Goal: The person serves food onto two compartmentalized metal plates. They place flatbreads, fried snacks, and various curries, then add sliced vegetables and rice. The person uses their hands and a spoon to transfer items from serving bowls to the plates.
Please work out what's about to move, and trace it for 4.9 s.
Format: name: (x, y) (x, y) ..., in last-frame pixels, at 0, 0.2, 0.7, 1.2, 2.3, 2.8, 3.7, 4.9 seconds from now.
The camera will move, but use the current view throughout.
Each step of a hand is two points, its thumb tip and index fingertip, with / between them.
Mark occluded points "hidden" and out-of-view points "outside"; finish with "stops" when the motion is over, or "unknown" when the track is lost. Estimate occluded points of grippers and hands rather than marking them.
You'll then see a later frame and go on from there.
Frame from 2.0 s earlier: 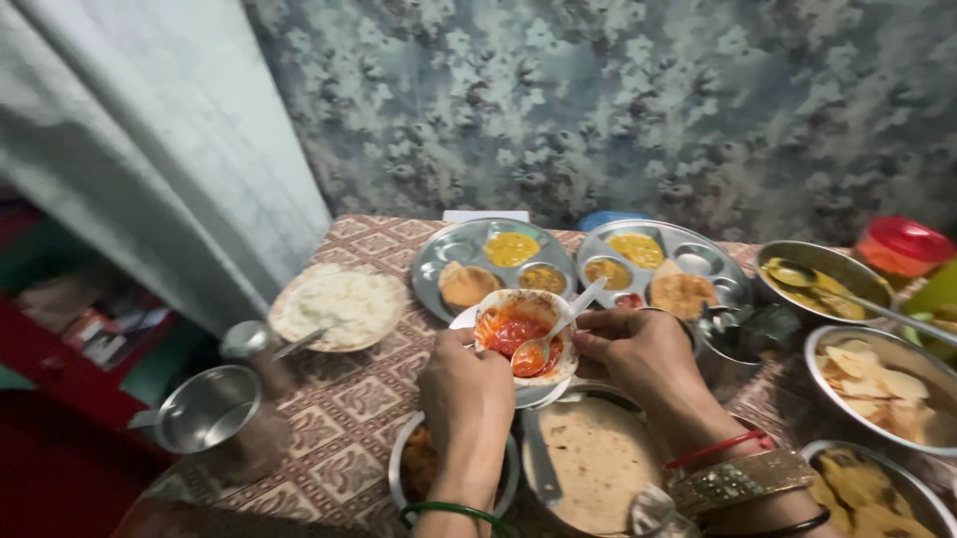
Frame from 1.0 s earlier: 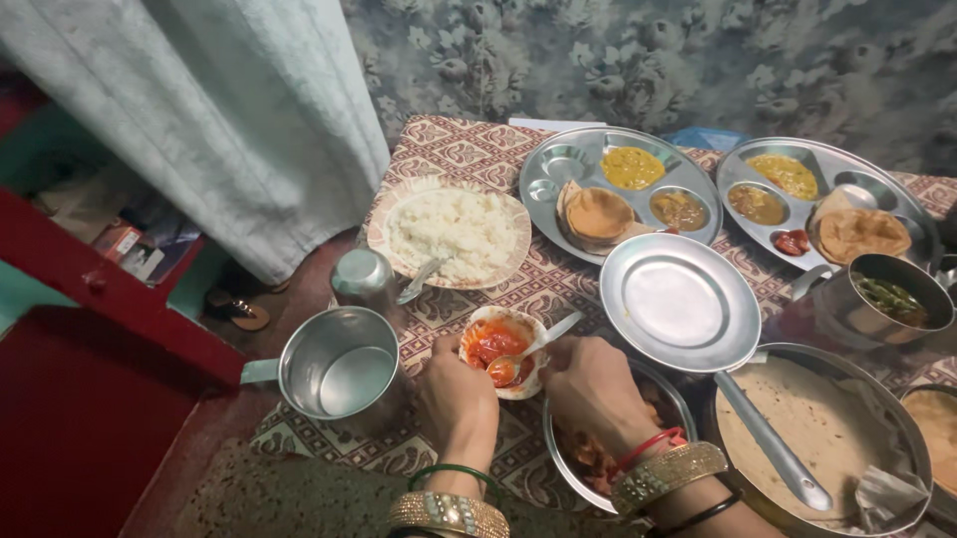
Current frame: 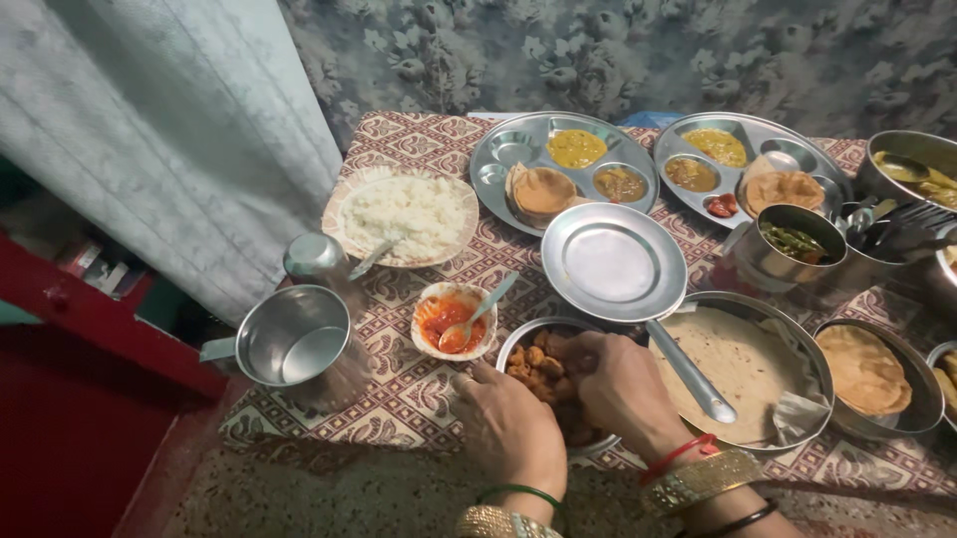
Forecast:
steel bowl of brown fritters: (553, 381) (557, 373) (541, 344) (561, 204) (492, 112) (479, 117) (454, 113) (473, 126)
left hand: (516, 398)/(482, 372) (524, 395)/(498, 377) (493, 361)/(453, 353) (504, 241)/(459, 236) (480, 164)/(449, 149) (473, 170)/(443, 154) (445, 162)/(414, 152) (455, 172)/(422, 161)
right hand: (586, 380)/(568, 353) (586, 371)/(567, 346) (579, 320)/(553, 304) (596, 191)/(567, 169) (505, 164)/(508, 86) (497, 158)/(504, 109) (505, 107)/(512, 100) (538, 120)/(532, 123)

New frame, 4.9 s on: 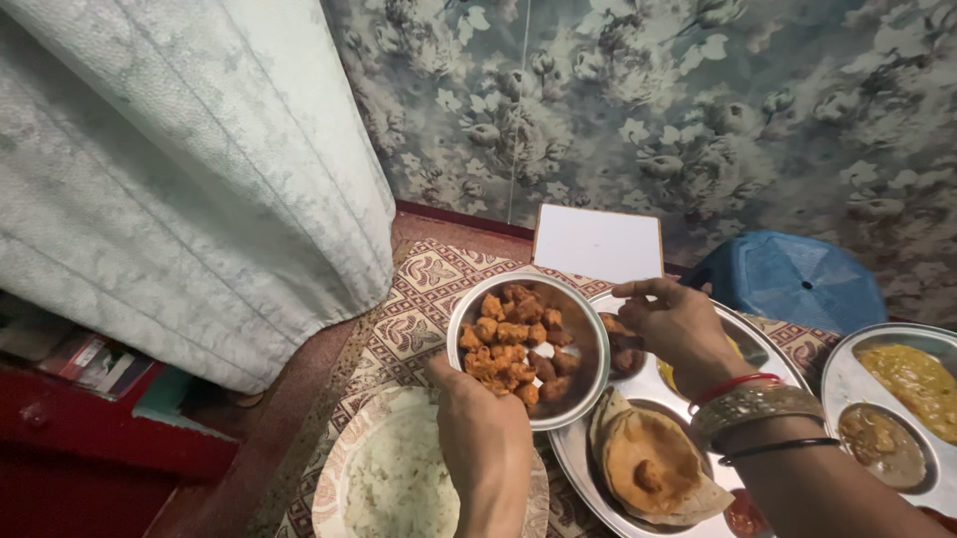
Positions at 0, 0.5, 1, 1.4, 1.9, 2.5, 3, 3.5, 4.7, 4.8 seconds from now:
steel bowl of brown fritters: (528, 348) (551, 366) (563, 380) (565, 393) (550, 373) (566, 370) (729, 382) outside (942, 400) (941, 402)
left hand: (491, 402)/(448, 364) (503, 403)/(469, 362) (507, 411)/(472, 363) (524, 406)/(485, 356) (511, 405)/(468, 366) (512, 395)/(479, 351) (656, 399)/(604, 318) (893, 425)/(852, 372) (892, 401)/(843, 363) (890, 403)/(843, 364)
right hand: (625, 302)/(615, 297) (569, 347)/(557, 325) (568, 329)/(555, 329) (537, 365)/(546, 350) (611, 297)/(622, 290) (642, 314)/(649, 291) (765, 362)/(737, 301) outside/(954, 354) outside outside

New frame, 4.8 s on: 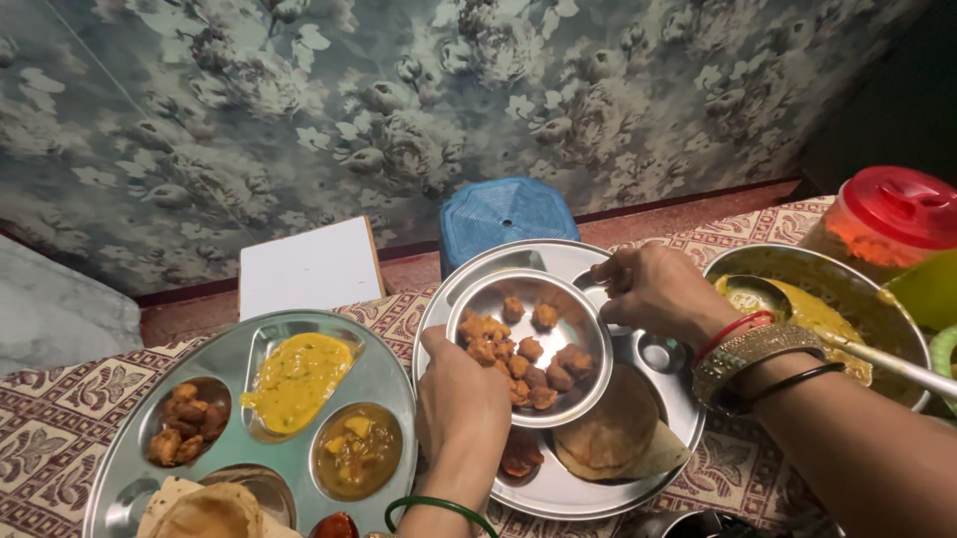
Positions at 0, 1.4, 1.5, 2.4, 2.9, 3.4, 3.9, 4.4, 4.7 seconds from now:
steel bowl of brown fritters: (529, 347) (530, 326) (529, 322) outside outside outside outside outside outside
left hand: (481, 371)/(445, 344) (479, 368)/(439, 342) (476, 367)/(431, 337) outside outside outside outside outside outside
right hand: (598, 313)/(595, 280) (619, 274)/(615, 255) (605, 270)/(605, 265) outside outside outside outside outside outside

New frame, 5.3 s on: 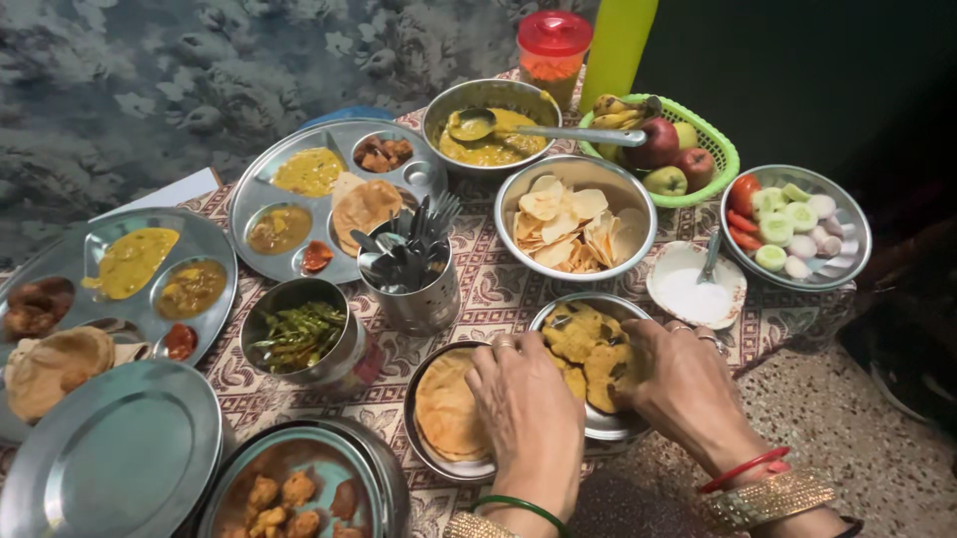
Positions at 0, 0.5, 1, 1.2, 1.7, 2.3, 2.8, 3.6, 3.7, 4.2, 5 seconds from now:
steel bowl of yellow patties: (595, 362) (595, 366) (603, 342) (571, 285) (265, 156) (217, 212) (263, 208) (204, 271) (216, 281) (241, 298) (265, 316)
steel mug of green chilies: (299, 333) (299, 333) (299, 333) (299, 333) (299, 333) (299, 333) (299, 333) (299, 333) (299, 333) (306, 315) (299, 312)
left hand: (553, 384)/(533, 342) (541, 355)/(514, 333) (545, 334)/(502, 319) (494, 279)/(450, 274) (157, 176)/(130, 188) (124, 242)/(104, 246) (182, 238)/(155, 243) (131, 302)/(101, 305) (125, 299)/(108, 302) (152, 303)/(141, 302) (168, 302)/(185, 303)
right hand: (626, 388)/(632, 326) (620, 370)/(631, 351) (636, 336)/(630, 326) (622, 272)/(610, 265) (322, 94)/(327, 88) (255, 164)/(253, 154) (287, 147)/(283, 144) (237, 221)/(238, 204) (241, 229)/(251, 218) (261, 283)/(273, 281) (259, 297)/(277, 269)

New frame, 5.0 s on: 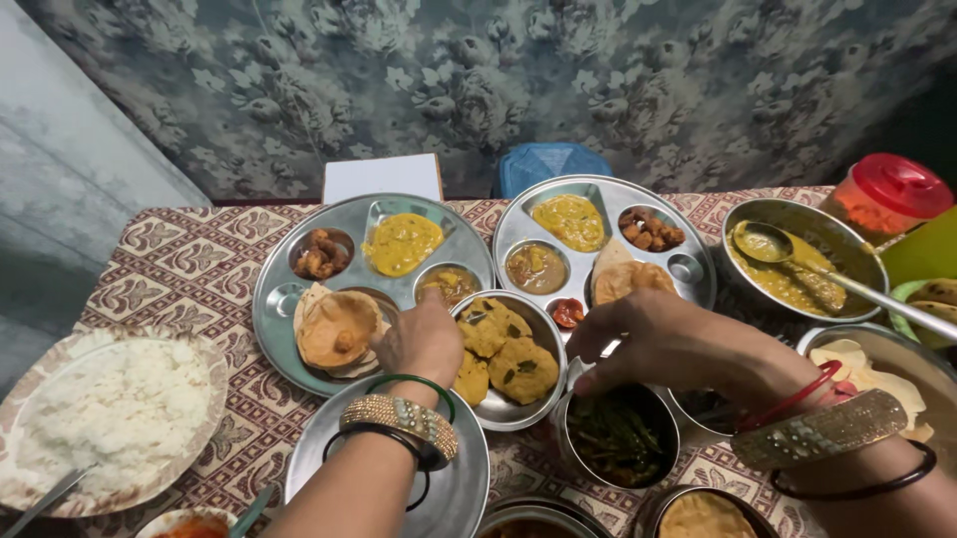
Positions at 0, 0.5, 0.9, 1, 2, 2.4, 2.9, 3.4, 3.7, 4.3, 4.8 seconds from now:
steel plate of sliced salad: outside outside outside outside outside outside outside (779, 278) (634, 252) (573, 280) (577, 294)
left hand: (433, 311)/(434, 310) (606, 260)/(593, 246) (834, 294)/(835, 282) (889, 307)/(882, 291) outside outside outside (757, 249)/(739, 221) (587, 254)/(562, 224) (538, 290)/(509, 269) (542, 295)/(517, 272)
right hand: (573, 389)/(574, 349) (704, 315)/(708, 304) (928, 348)/(905, 334) outside/(944, 336) outside outside outside (951, 281)/(953, 245) (762, 260)/(752, 262) (696, 322)/(677, 329) (684, 248)/(675, 237)

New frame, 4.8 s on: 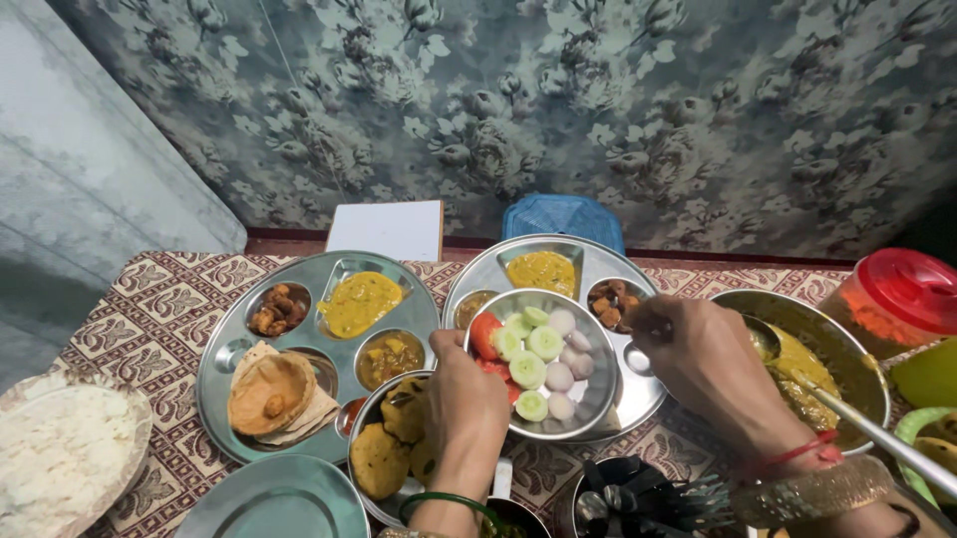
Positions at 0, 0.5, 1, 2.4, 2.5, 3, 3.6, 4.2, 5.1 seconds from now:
steel plate of sliced salad: (540, 363) (560, 377) (574, 372) (545, 392) (554, 395) (648, 467) outside outside outside
steel cutlery holder with forks and spoons: (628, 504) (628, 504) (628, 504) (661, 520) (681, 523) outside outside outside outside
left hand: (478, 371)/(460, 341) (498, 363)/(493, 334) (509, 358)/(505, 322) (484, 379)/(468, 346) (491, 384)/(473, 350) (580, 426)/(541, 377) outside/(629, 506) outside/(598, 522) outside/(559, 498)
right hand: (642, 335)/(637, 319) (575, 363)/(561, 323) (547, 349)/(538, 309) (691, 460)/(655, 439) (708, 460)/(669, 441) outside/(810, 530) outside outside outside

